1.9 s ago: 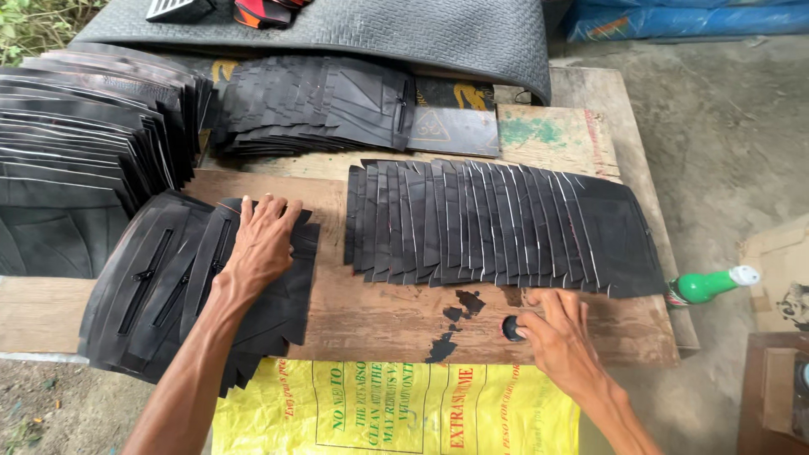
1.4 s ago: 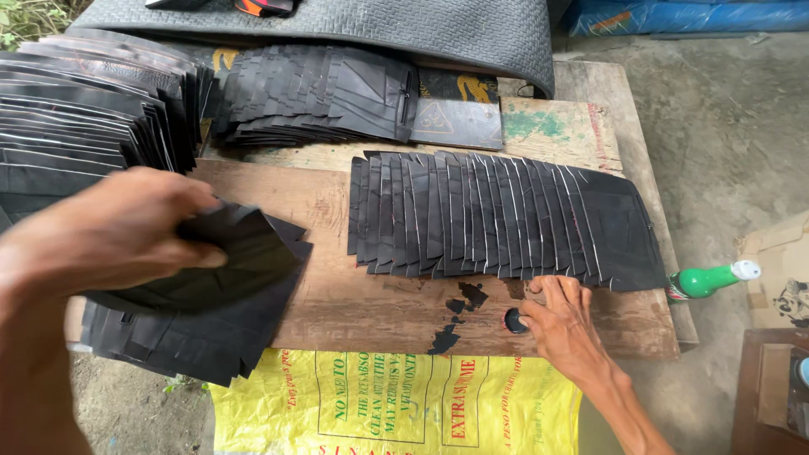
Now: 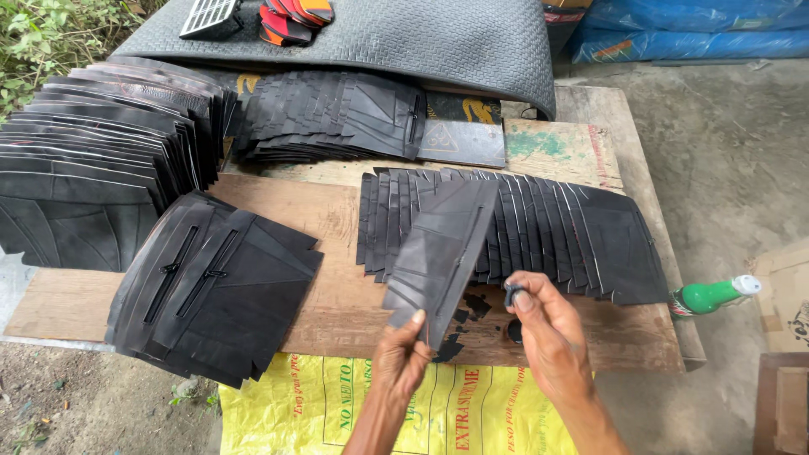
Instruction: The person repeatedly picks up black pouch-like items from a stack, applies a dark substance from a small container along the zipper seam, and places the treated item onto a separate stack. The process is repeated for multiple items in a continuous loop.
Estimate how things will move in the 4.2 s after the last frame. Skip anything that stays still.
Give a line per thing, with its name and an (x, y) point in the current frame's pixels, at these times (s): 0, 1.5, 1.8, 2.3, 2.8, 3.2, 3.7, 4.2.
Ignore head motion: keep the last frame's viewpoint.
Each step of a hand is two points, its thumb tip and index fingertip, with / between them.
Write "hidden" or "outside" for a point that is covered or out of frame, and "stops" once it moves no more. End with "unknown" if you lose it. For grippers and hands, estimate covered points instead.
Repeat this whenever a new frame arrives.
black zippered leather pouch panel: (440, 257) (456, 257) (455, 259) (457, 278) (455, 287) (456, 298) stops
small dark applicator sponge: (513, 296) (477, 317) (486, 318) (493, 295) (504, 280) (529, 259) (524, 264) (527, 259)
left hand: (423, 316)/(419, 307) (433, 311)/(437, 300) (429, 312)/(434, 301) (427, 329)/(433, 316) (424, 337)/(426, 317) (422, 345)/(422, 326) stops
right hand: (520, 299)/(511, 289) (472, 326)/(475, 324) (489, 326)/(487, 326) (497, 295)/(496, 292) (512, 280)/(509, 278) (533, 264)/(528, 263) (526, 268)/(522, 267) (530, 263)/(527, 261)

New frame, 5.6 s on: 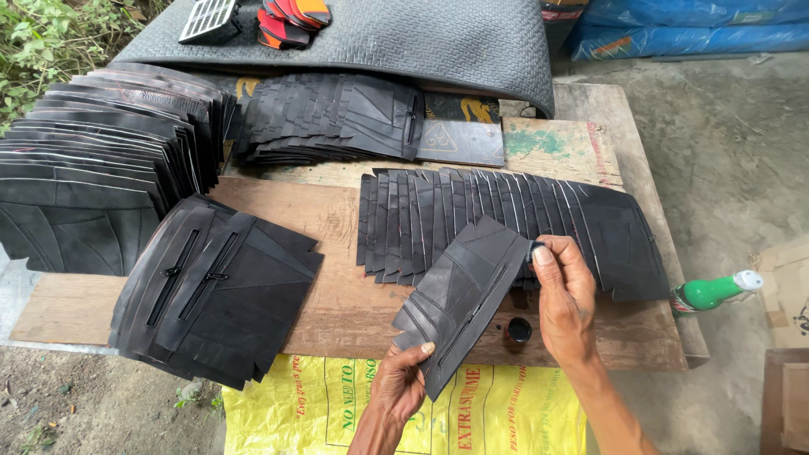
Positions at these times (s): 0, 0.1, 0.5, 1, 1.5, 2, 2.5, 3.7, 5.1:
black zippered leather pouch panel: (461, 301) (461, 299) (462, 298) (463, 299) (462, 292) (464, 286) (470, 289) (472, 276) (390, 123)
small dark applicator sponge: (537, 250) (537, 252) (539, 249) (546, 245) (513, 276) (505, 282) (518, 270) (513, 280) (541, 332)
left hand: (427, 348)/(425, 324) (427, 347)/(425, 324) (426, 347)/(427, 322) (427, 345)/(428, 325) (428, 342)/(427, 320) (436, 336)/(440, 319) (438, 339)/(442, 321) (440, 326)/(443, 306) (386, 158)/(368, 143)
right hand: (539, 253)/(532, 249) (540, 255)/(535, 248) (543, 253)/(540, 247) (549, 252)/(543, 247) (515, 279)/(507, 283) (507, 288)/(506, 290) (519, 271)/(523, 275) (514, 284)/(511, 288) (547, 338)/(548, 334)

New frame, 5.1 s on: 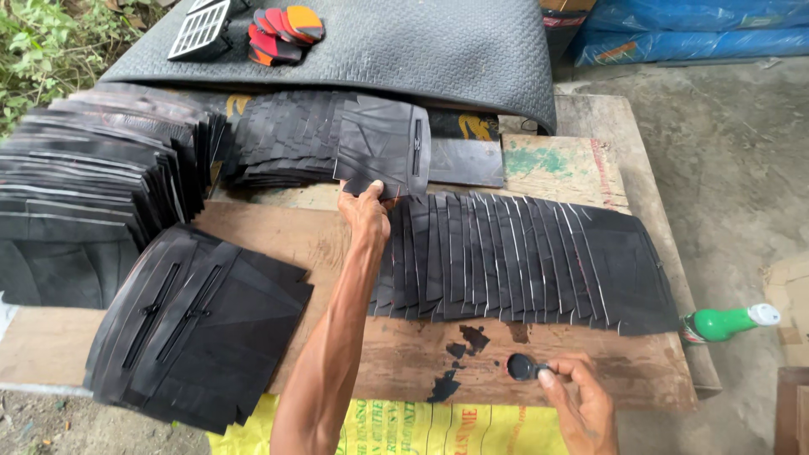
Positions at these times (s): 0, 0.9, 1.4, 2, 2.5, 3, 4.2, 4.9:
black zippered leather pouch panel: (224, 335) (224, 335) (224, 335) (224, 335) (224, 335) (207, 324) (402, 282) (419, 280)
small dark applicator sponge: (540, 370) (503, 357) (486, 329) hidden hidden hidden (468, 322) (441, 347)
left hand: (379, 180)/(360, 165) (369, 165)/(346, 164) (276, 323)/(275, 301) (252, 363)/(197, 322) (246, 328)/(253, 271) (240, 279)/(255, 276) (384, 346)/(389, 333) (412, 342)/(423, 329)
right hand: (546, 377)/(547, 372) (508, 362)/(512, 351) (488, 333)/(490, 328) (445, 391)/(449, 384) (445, 402)/(445, 392) (444, 395)/(446, 387) (480, 327)/(468, 318) (445, 346)/(448, 347)

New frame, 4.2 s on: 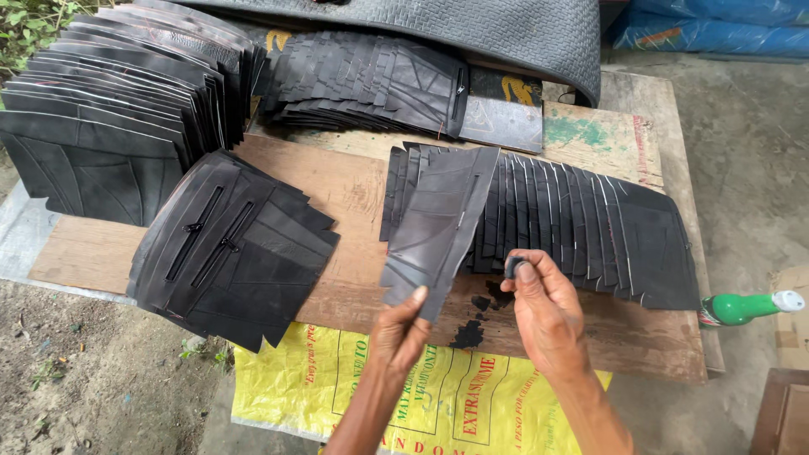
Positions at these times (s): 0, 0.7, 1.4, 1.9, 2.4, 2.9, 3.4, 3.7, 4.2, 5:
black zippered leather pouch panel: (441, 231) (461, 228) (476, 240) (468, 228) (471, 228) (466, 245) (466, 266) (465, 266) (468, 283) (466, 287)
small dark applicator sponge: (513, 267) (487, 285) (528, 233) (485, 299) (480, 305) (532, 270) (512, 259) (505, 270) (538, 241) (536, 250)
left hand: (418, 291)/(421, 281) (448, 287)/(458, 278) (455, 299)/(460, 280) (452, 288)/(458, 278) (452, 287)/(459, 280) (440, 306)/(448, 298) (438, 326)/(446, 320) (437, 325)/(445, 320) (435, 338)/(443, 332) (433, 343)/(438, 325)
right hand: (525, 271)/(513, 263) (493, 283)/(493, 286) (529, 238)/(525, 242) (487, 301)/(488, 299) (480, 309)/(486, 305) (533, 275)/(528, 278) (516, 259)/(519, 260) (509, 271)/(514, 271) (539, 246)/(537, 250) (541, 254)/(541, 253)

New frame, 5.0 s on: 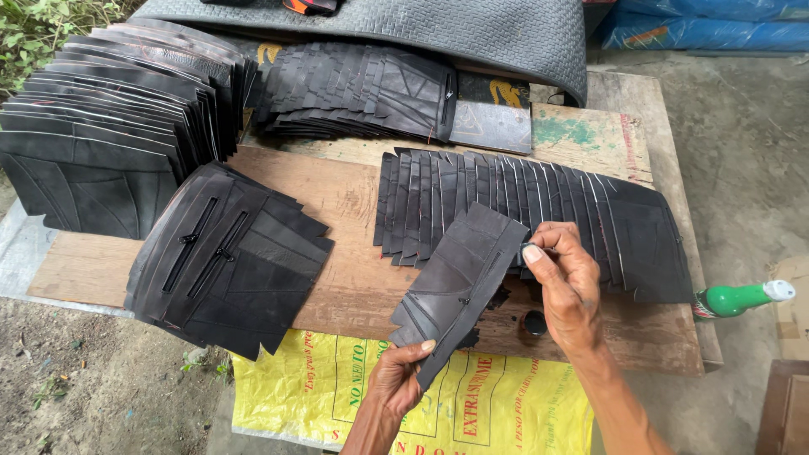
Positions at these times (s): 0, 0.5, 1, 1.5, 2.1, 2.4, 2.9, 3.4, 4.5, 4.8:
black zippered leather pouch panel: (460, 288) (460, 291) (460, 292) (460, 288) (461, 283) (461, 281) (466, 270) (465, 257) (472, 259) (399, 128)
small dark applicator sponge: (527, 249) (551, 236) (550, 233) (523, 258) (515, 272) (500, 286) (513, 268) (483, 308) (581, 248) (572, 289)
left hand: (429, 344)/(434, 326) (430, 347)/(433, 323) (428, 347)/(432, 324) (427, 343)/(432, 322) (430, 339)/(433, 317) (434, 336)/(441, 326) (438, 327)/(446, 322) (443, 312)/(452, 306) (431, 312)/(427, 289) (391, 185)/(383, 171)
right hand: (531, 252)/(532, 252) (551, 238)/(553, 236) (553, 238)/(553, 237) (527, 262)/(522, 263) (515, 279)/(514, 277) (504, 288)/(502, 288) (515, 276)/(513, 277) (487, 311)/(487, 309) (580, 256)/(581, 254) (576, 294)/(577, 297)

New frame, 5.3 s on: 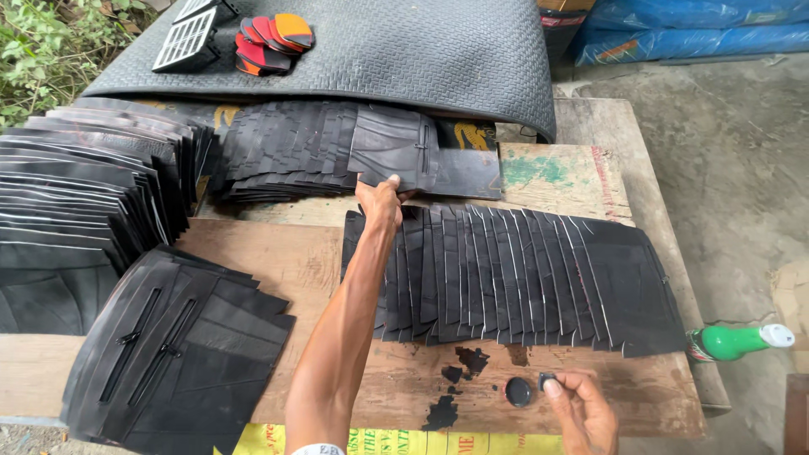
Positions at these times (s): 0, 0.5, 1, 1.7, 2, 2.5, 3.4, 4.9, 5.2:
black zippered leather pouch panel: (393, 148) (391, 144) (368, 162) stops
black zippered leather pouch panel: (202, 364) (202, 364) (202, 364) (202, 364) (202, 364) (165, 381) (308, 303) (431, 309) (438, 321)
small dark applicator sponge: (547, 380) (547, 387) (547, 380) hidden hidden hidden hidden (449, 438) (472, 395)
left hand: (396, 177)/(370, 162) (399, 168)/(370, 162) (282, 204)/(280, 179) (227, 330)/(266, 290) (228, 326)/(272, 288) (171, 363)/(190, 329) (264, 382)/(264, 364) (415, 380)/(422, 364) (417, 402)/(418, 366)
right hand: (551, 389)/(551, 382) (552, 392)/(550, 386) (551, 387)/(551, 377) (524, 394)/(520, 384) (528, 391)/(522, 388) (523, 399)/(518, 385) (527, 409)/(527, 397) (457, 446)/(462, 436) (473, 403)/(476, 397)

